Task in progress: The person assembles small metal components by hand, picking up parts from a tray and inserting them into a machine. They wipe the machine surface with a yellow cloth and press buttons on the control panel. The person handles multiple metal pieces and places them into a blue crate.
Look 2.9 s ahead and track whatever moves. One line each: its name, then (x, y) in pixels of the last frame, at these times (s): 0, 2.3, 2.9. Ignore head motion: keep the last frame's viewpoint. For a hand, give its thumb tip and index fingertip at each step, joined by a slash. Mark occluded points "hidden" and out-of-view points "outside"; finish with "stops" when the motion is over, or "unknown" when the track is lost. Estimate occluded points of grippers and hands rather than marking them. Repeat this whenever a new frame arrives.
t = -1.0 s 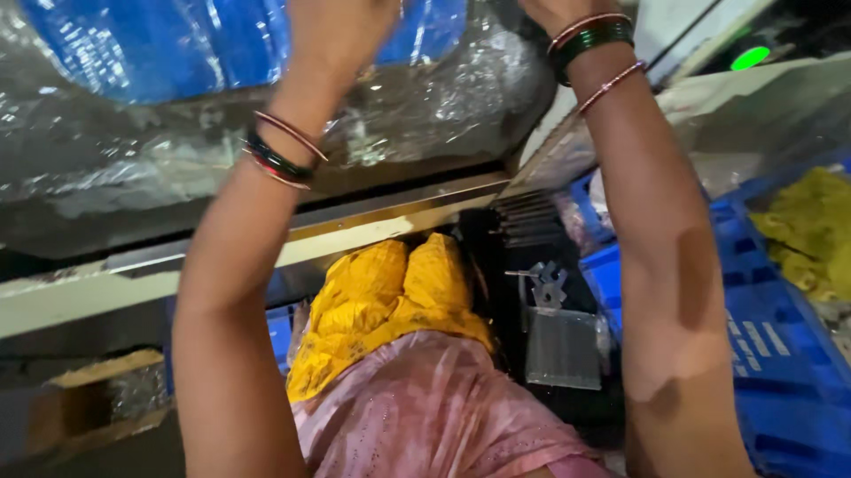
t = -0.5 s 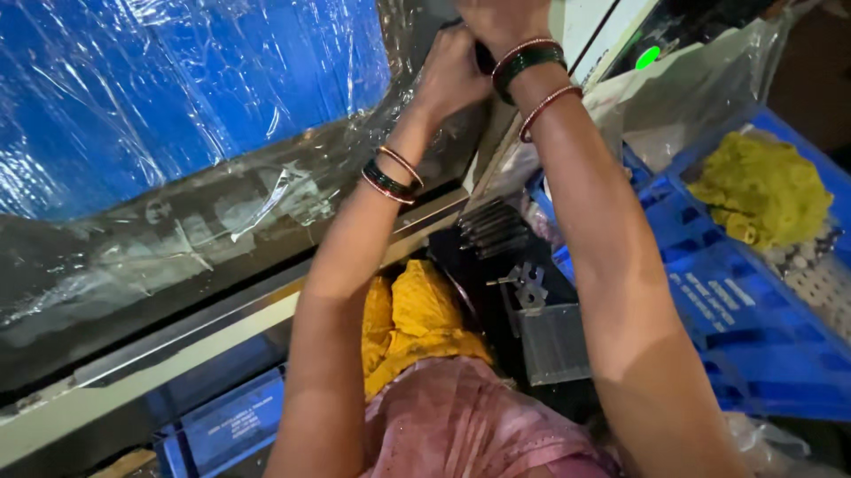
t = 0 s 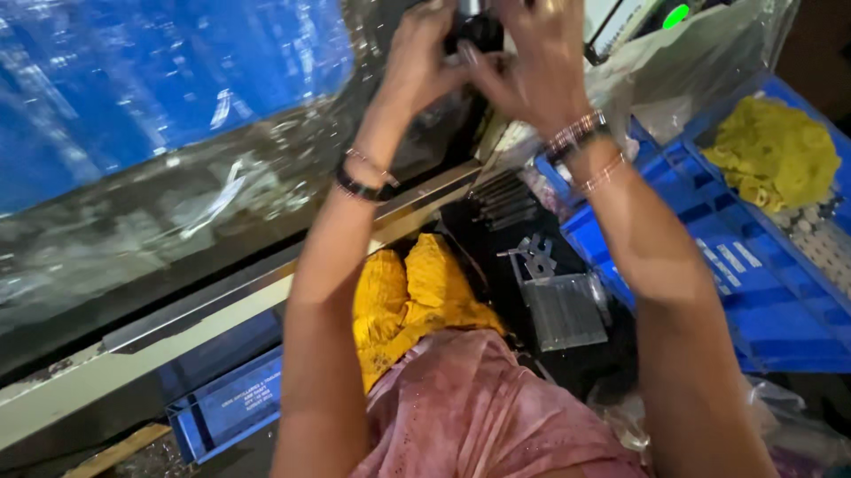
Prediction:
right hand: (487, 75)/(501, 22) (516, 267)/(519, 265) (535, 256)/(528, 257)

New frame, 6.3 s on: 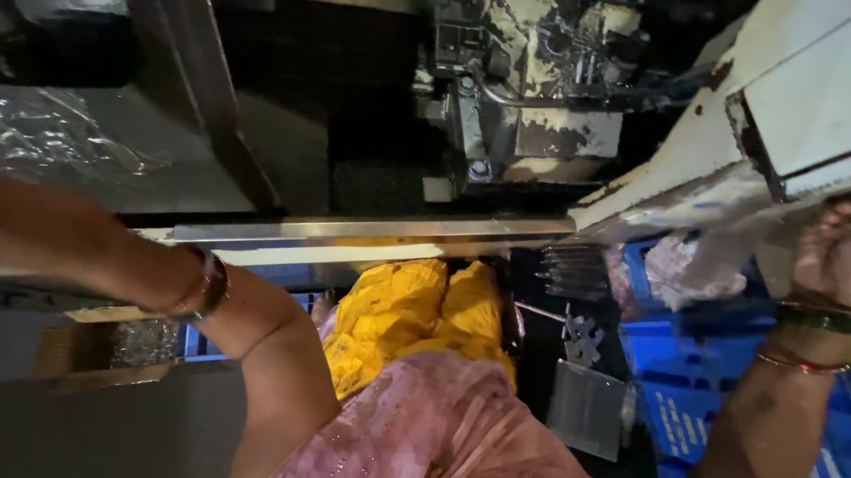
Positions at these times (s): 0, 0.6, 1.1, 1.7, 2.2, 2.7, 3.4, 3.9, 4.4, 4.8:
sliding machine door with plastic-covered window: hidden (178, 88) (289, 120) (340, 155) (324, 186) stops
machined steel pin: (540, 312) (540, 312) (537, 316) (544, 316) (605, 350) (595, 358) (547, 340) (527, 342) (523, 340) (530, 329)
small notched metal gauge: hidden hidden hidden hidden (585, 337) (580, 344) (523, 338) (506, 339) (506, 338) (515, 340)
right hand: outside/(846, 203) outside/(827, 213) (545, 317)/(548, 307) (558, 319)/(555, 313) (635, 343)/(634, 331) (576, 359)/(591, 351) (529, 338)/(531, 337) (530, 346)/(529, 331) stops

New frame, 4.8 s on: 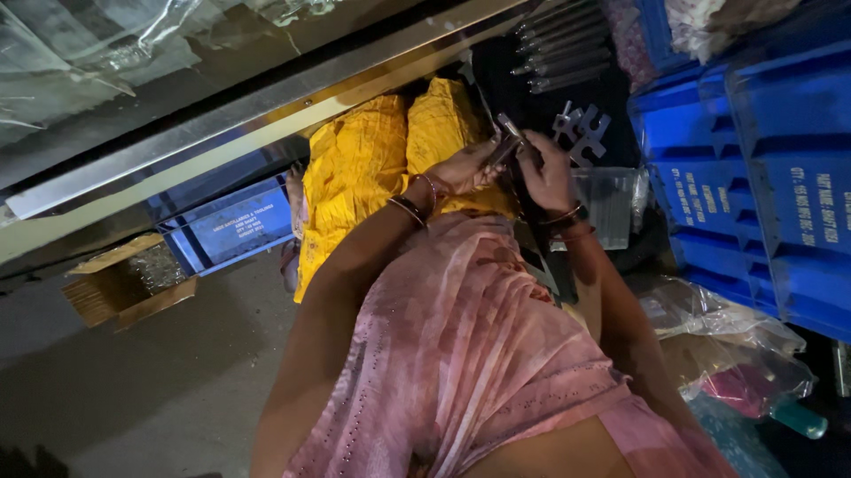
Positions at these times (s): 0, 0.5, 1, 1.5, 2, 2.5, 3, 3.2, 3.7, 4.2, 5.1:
machined steel pin: (516, 134) (521, 143) (518, 157) (510, 173) (582, 142) (560, 140) (543, 148) (524, 147) (509, 144) (511, 157) (615, 115)
small notched metal gauge: (503, 150) (513, 160) (508, 170) (503, 191) (576, 144) (574, 135) (573, 124) stops
flat H-shaped metal gauge: (588, 147) (588, 147) (588, 147) (588, 147) (572, 140) (559, 134) (507, 158) (505, 161) (501, 165) (497, 170) (472, 176)
left hand: (496, 136)/(510, 155) (507, 150)/(509, 167) (507, 152)/(512, 166) (507, 138)/(510, 158) (489, 141)/(494, 147) (504, 141)/(518, 164) (504, 149)/(517, 156) (503, 149)/(515, 157) (503, 147)/(513, 159) (500, 145)/(507, 165) (494, 136)/(498, 151)
right hand: (516, 153)/(512, 138) (488, 170)/(511, 150) (483, 174)/(503, 159) (505, 174)/(508, 178) (567, 165)/(582, 152) (543, 156)/(551, 135) (504, 181)/(532, 146) (488, 180)/(517, 139) (482, 169)/(509, 126) (487, 179)/(497, 158) (588, 131)/(606, 123)

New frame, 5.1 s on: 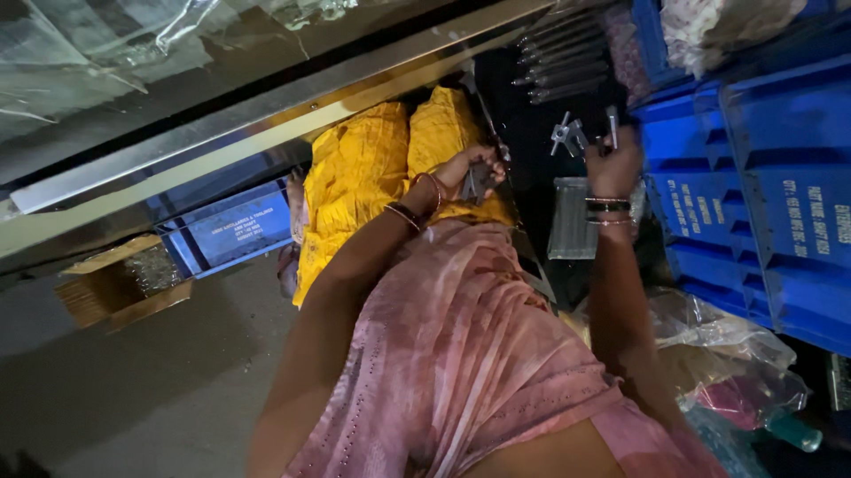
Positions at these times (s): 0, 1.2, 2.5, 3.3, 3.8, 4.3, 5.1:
machined steel pin: (613, 129) (505, 150) (598, 132) (529, 137) (531, 126) (548, 139) (517, 154)
small notched metal gauge: (573, 135) (573, 135) (575, 135) (504, 159) stops
flat U-notched metal gauge: (596, 142) (498, 171) (488, 170) (480, 180) stops
right hand: (587, 143)/(604, 136) (479, 177)/(500, 134) (562, 144)/(587, 133) (511, 159)/(530, 149) (529, 144)/(529, 123) (539, 138)/(538, 125) (484, 164)/(503, 155)

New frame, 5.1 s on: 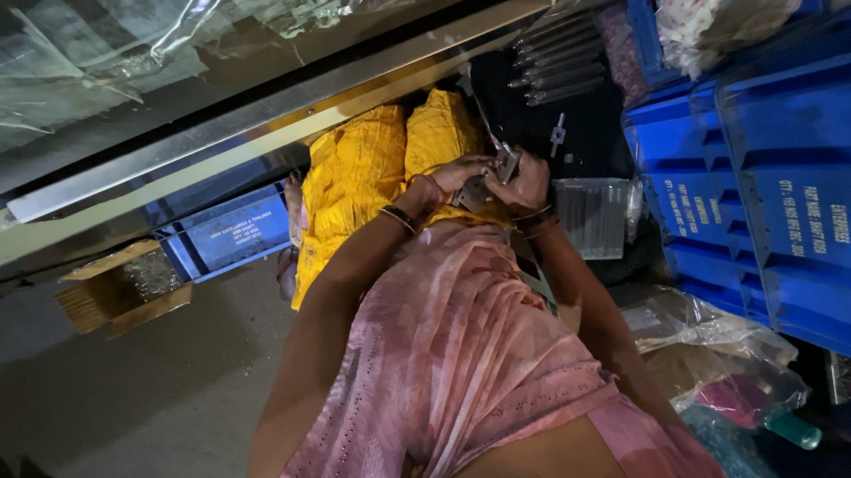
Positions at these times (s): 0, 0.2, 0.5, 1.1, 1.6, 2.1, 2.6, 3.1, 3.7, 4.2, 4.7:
machined steel pin: (513, 155) (510, 153) (507, 150) (526, 151) (628, 189) (589, 157) (522, 171) (543, 154) (533, 136) (525, 141) (516, 145)
small notched metal gauge: (504, 165) (503, 160) (499, 158) (521, 161) (543, 165) (563, 169) (495, 169) (502, 153) (506, 150) (513, 144) (512, 158)
flat H-shaped metal gauge: (469, 195) (470, 194) (475, 195) (486, 195) (542, 175) (602, 154) stops
flat U-notched metal gauge: (476, 187) (477, 186) hidden hidden hidden (592, 135) stops
left hand: (498, 162)/(510, 159) (497, 158)/(507, 135) (509, 180)/(513, 136) (509, 154)/(516, 145) (632, 142)/(620, 125) (580, 145)/(574, 151) (500, 152)/(500, 155) (502, 140)/(504, 145) (497, 136)/(506, 151) (522, 151)/(518, 130) (534, 175)/(523, 136)
right hand: (481, 166)/(499, 157) (484, 162)/(502, 154) (482, 160)/(495, 150) (505, 155)/(516, 151) (612, 171)/(626, 169) (548, 166)/(570, 148) (511, 167)/(514, 169) (508, 158)/(508, 149) (496, 166)/(521, 137) (499, 152)/(510, 147) (494, 158)/(505, 152)

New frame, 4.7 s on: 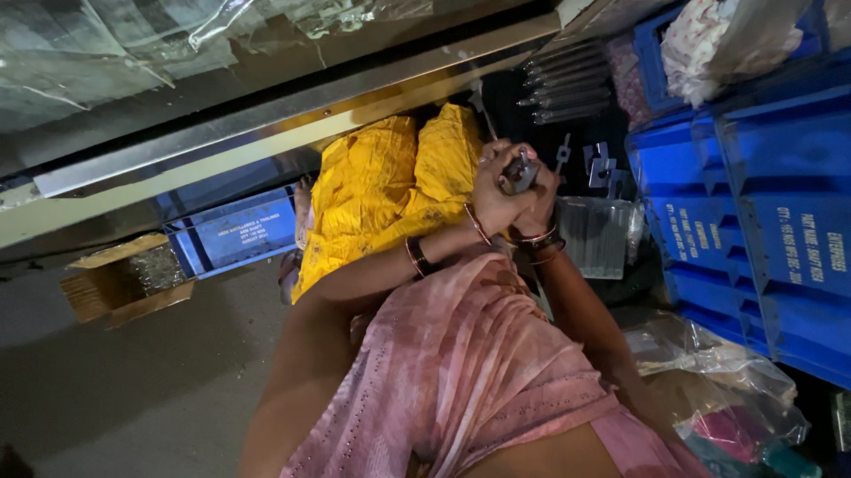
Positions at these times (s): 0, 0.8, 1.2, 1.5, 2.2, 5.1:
machined steel pin: (523, 162) (505, 187) (508, 196) (513, 200) (562, 204) hidden
small notched metal gauge: (517, 174) (485, 179) (493, 175) (497, 188) (553, 187) (612, 188)
left hand: (539, 192)/(529, 153) (492, 165)/(489, 184) (497, 160)/(501, 178) (501, 158)/(504, 180) (563, 156)/(554, 177) outside
right hand: (500, 173)/(511, 169) (492, 196)/(491, 190) (495, 195)/(493, 194) (503, 198)/(497, 201) (543, 199)/(543, 201) unknown

